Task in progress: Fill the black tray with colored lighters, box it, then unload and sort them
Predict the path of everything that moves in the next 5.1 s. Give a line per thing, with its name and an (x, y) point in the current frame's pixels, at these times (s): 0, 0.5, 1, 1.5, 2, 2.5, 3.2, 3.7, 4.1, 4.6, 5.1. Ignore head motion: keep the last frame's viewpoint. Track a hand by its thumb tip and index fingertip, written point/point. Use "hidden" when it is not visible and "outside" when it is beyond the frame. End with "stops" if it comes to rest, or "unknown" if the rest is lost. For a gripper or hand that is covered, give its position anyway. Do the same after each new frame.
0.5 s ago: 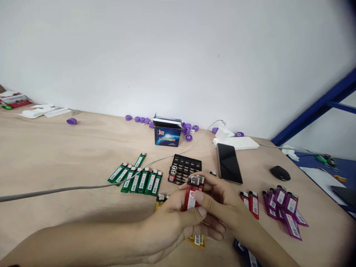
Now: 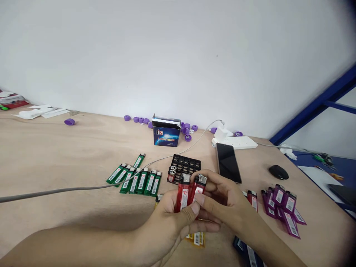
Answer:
red lighter: (183, 197) (187, 206) (191, 212) (169, 153) (172, 160) (172, 161) (168, 156) (169, 156) (161, 147) (178, 189) (180, 194)
red lighter: (197, 193) (201, 208) (208, 211) (204, 164) hidden hidden (175, 165) stops
left hand: (210, 200)/(214, 200) (215, 211)/(224, 218) (220, 221)/(236, 242) (177, 158)/(176, 165) (176, 163)/(178, 160) (177, 163)/(179, 159) (175, 163)/(173, 159) (174, 164)/(173, 160) (169, 148)/(170, 151) (184, 173)/(177, 207) (188, 177)/(168, 212)
right hand: (192, 191)/(187, 181) (190, 186)/(188, 188) (199, 199)/(194, 197) (206, 157)/(205, 158) (179, 163)/(178, 163) (179, 164)/(175, 166) (177, 163)/(173, 163) (179, 168)/(170, 163) (179, 169)/(173, 164) (180, 173)/(183, 172) (184, 176)/(179, 179)

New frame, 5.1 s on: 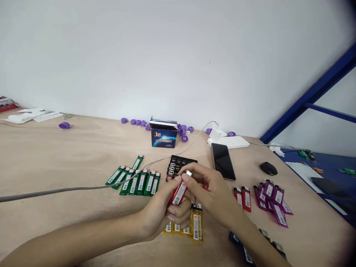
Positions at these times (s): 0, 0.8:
red lighter: (180, 191) (197, 157)
left hand: (187, 175)/(170, 208) (177, 159)/(175, 158)
right hand: (183, 174)/(178, 177) (198, 153)/(200, 154)

